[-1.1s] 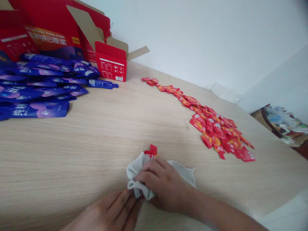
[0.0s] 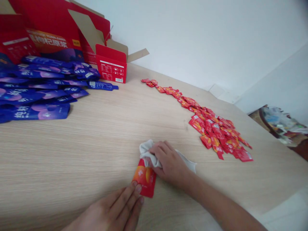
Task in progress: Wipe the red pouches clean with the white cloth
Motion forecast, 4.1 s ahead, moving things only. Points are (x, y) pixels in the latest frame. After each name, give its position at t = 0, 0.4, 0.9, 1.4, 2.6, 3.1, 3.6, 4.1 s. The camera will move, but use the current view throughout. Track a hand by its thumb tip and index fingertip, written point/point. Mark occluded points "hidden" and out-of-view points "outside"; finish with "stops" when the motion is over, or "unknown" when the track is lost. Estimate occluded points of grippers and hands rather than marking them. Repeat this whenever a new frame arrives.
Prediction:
white cloth: (151, 154) (146, 166) (147, 168) (173, 132) (200, 155) (198, 152) (175, 140) (175, 146)
red pouch: (145, 178) (145, 184) hidden hidden (209, 130) hidden hidden hidden
red pouch: (177, 94) (177, 94) (177, 94) (177, 94) (177, 94) (177, 94) (177, 94) (181, 100)
right hand: (150, 162)/(147, 157) (144, 178)/(141, 172) (149, 174)/(145, 169) (171, 133)/(170, 131) (174, 133)/(172, 129) (173, 135)/(173, 128) (174, 141)/(172, 136) (173, 149)/(171, 143)

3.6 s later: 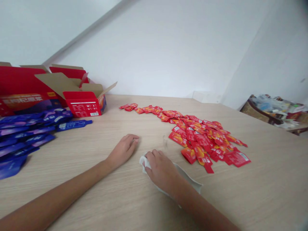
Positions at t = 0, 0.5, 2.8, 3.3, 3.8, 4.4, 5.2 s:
white cloth: (149, 166) (150, 173) (142, 167) (120, 182) (117, 193) (132, 167) outside
red pouch: (157, 111) (162, 116) hidden (114, 221) (112, 227) (118, 214) (124, 187)
left hand: (141, 142)/(140, 139) (167, 125)/(166, 119) unknown
right hand: (148, 167)/(146, 160) (146, 178)/(145, 170) (141, 165)/(143, 164) (119, 191)/(117, 185) (118, 203)/(113, 199) (129, 177)/(128, 173) (98, 230)/(92, 228)

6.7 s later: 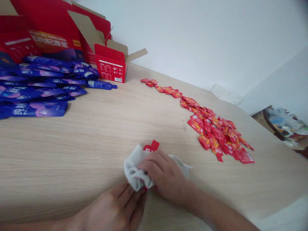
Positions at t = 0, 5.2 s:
white cloth: (139, 169) (168, 135)
right hand: (146, 168)/(141, 167) (169, 140)/(167, 135)

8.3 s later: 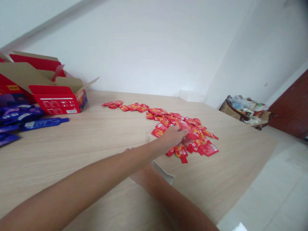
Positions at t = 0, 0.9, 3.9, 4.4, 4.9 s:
white cloth: (163, 173) (124, 168) (54, 219) (76, 183) (89, 169)
left hand: (191, 131)/(190, 136) (117, 140)/(116, 144) unknown
right hand: (111, 181)/(113, 175) (122, 164)/(124, 163) (48, 229)/(57, 219) (76, 186)/(78, 183) (88, 172)/(88, 170)

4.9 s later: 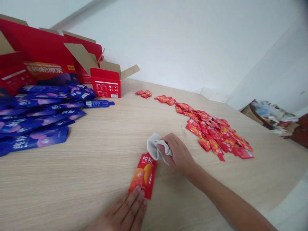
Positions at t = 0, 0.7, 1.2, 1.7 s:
white cloth: (158, 148) (144, 166) (147, 141) (146, 143)
red pouch: hidden (136, 184) (136, 172) (136, 172)
right hand: (158, 150)/(156, 148) (147, 165)/(145, 162) (148, 144)/(147, 143) (149, 148)/(146, 145)

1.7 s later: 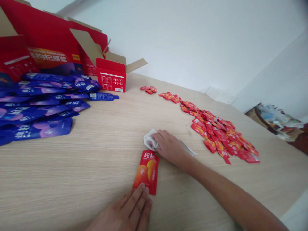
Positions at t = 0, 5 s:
white cloth: (152, 140) (169, 136)
right hand: (154, 145)/(152, 142) (170, 138)/(170, 133)

